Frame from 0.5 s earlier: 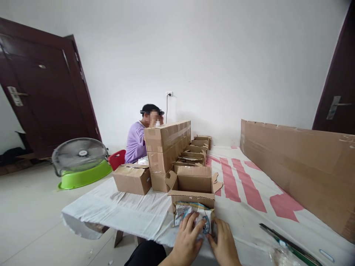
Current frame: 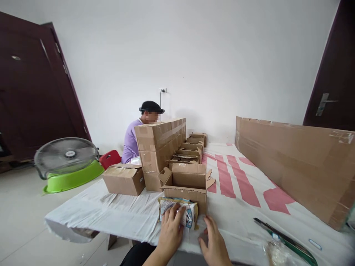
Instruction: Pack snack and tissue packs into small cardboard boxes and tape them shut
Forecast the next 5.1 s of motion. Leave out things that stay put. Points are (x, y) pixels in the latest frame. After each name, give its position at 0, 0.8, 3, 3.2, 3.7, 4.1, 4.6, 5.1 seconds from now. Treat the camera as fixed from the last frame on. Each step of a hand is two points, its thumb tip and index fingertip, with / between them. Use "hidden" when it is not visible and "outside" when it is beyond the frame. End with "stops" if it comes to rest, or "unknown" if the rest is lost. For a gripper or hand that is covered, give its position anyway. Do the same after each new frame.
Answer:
colorful cartoon snack pack: (178, 213) (179, 213) (185, 177) stops
small cardboard box with clear tape: (124, 180) (124, 180) (124, 180) (124, 180) (125, 180) (124, 187) (134, 203) (186, 214)
left hand: (176, 224)/(185, 207) (179, 225)/(185, 208) (172, 192)/(177, 184) (143, 184)/(142, 175) (130, 181)/(133, 177) (115, 186)/(119, 187) (111, 183)/(113, 183) (165, 198)/(164, 197)
right hand: (204, 238)/(203, 218) (201, 242)/(196, 240) unknown

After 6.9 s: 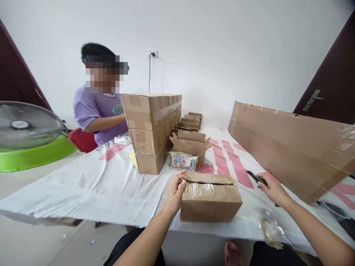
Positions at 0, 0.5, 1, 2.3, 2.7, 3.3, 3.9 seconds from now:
small cardboard box with clear tape: (210, 198) (206, 198) (208, 198) (199, 201) (196, 200) (200, 195) (216, 194)
green utility knife: (262, 184) (213, 179) (230, 183) hidden (254, 195) stops
left hand: (185, 180)/(187, 179) (185, 182)/(187, 179) (186, 181)/(188, 180) (181, 177)/(183, 175) (177, 177)/(183, 178) (183, 179)/(184, 176) (190, 176)/(191, 177)
right hand: (258, 183)/(254, 178) (210, 184)/(197, 183) (227, 185)/(213, 183) (246, 193)/(240, 192) (228, 187)/(224, 180) (230, 194)/(227, 186) (234, 197)/(233, 197)

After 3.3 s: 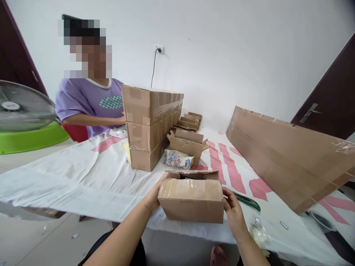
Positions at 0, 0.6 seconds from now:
left hand: (176, 179)/(178, 176) (184, 177)/(185, 177)
right hand: (223, 198)/(220, 189) (226, 201)/(226, 201)

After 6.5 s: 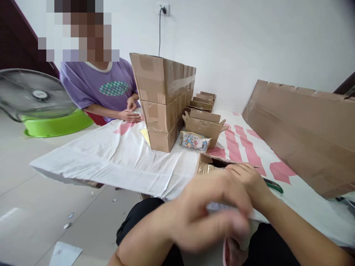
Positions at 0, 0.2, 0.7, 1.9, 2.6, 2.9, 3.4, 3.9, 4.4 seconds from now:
small cardboard box with clear tape: (225, 176) (223, 182) (225, 183) (226, 183) (225, 184) (227, 185) (226, 182) (224, 184) (223, 183)
left hand: (233, 196)/(239, 196) (217, 167)/(217, 167) (221, 180)/(221, 170) (221, 165)/(224, 167) (222, 164)/(224, 170) (222, 169)/(226, 172) (210, 180)/(212, 173) (210, 164)/(213, 164) (210, 168)/(211, 168)
right hand: (228, 173)/(226, 176) (227, 170)/(227, 175) (239, 162)/(236, 165) (259, 179)/(252, 178) (233, 166)/(228, 169) (233, 165)/(229, 171) (236, 203)/(228, 201) (244, 190)/(240, 191) (238, 185)/(235, 185)

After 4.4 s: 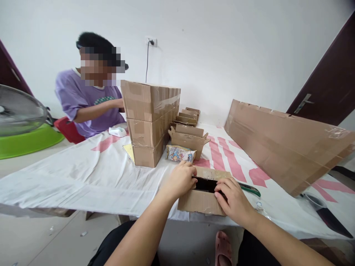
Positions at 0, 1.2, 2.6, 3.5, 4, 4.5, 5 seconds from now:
small cardboard box with clear tape: (206, 191) (208, 194) (208, 192) (206, 189) (206, 188) (207, 188) (186, 171)
green and white tissue pack: hidden hidden hidden hidden hidden (195, 188) (200, 149)
left hand: (194, 179)/(195, 178) (195, 180)/(196, 178) (192, 174)/(195, 173) (181, 174)/(180, 176) (194, 181)/(187, 181) (184, 178)/(186, 176) (165, 152)/(166, 150)
right hand: (218, 191)/(216, 192) (207, 172)/(206, 175) (254, 212)/(255, 218) (236, 184)/(234, 182) (214, 188)/(211, 183) (197, 184)/(197, 180) (208, 157)/(206, 146)

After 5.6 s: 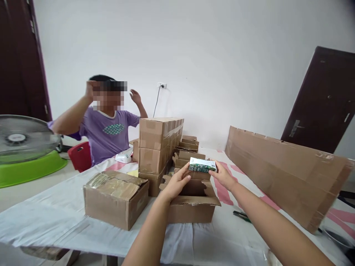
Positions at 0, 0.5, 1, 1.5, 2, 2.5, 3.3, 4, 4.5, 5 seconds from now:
small cardboard box with clear tape: (191, 201) (191, 201) (191, 201) (190, 185) (187, 179) stops
green utility knife: (243, 216) (243, 216) (243, 216) (243, 216) (243, 216) (243, 216) (243, 216) (243, 216) (254, 220) (213, 194)
green and white tissue pack: (202, 166) (226, 237) (200, 236) (190, 205) (184, 195) (182, 193) stops
small cardboard box with yellowish tape: (116, 199) (116, 199) (116, 199) (116, 199) (116, 199) (116, 199) (149, 209) (209, 223) stops
left hand: (192, 175)/(192, 162) outside/(231, 225) (187, 247)/(194, 228) (183, 212)/(185, 200) (179, 203)/(177, 189) (150, 175)/(148, 167) (130, 201)/(129, 194) (188, 203)/(188, 197) (188, 206)/(188, 193) (189, 207)/(186, 192)
right hand: (208, 170)/(208, 159) (230, 245)/(231, 216) (217, 252)/(211, 235) (214, 257)/(210, 250) (214, 256)/(210, 257) (213, 259)/(210, 255) (215, 257)/(211, 257) (236, 235)/(231, 227) (248, 216)/(243, 215) (213, 195)/(207, 189)

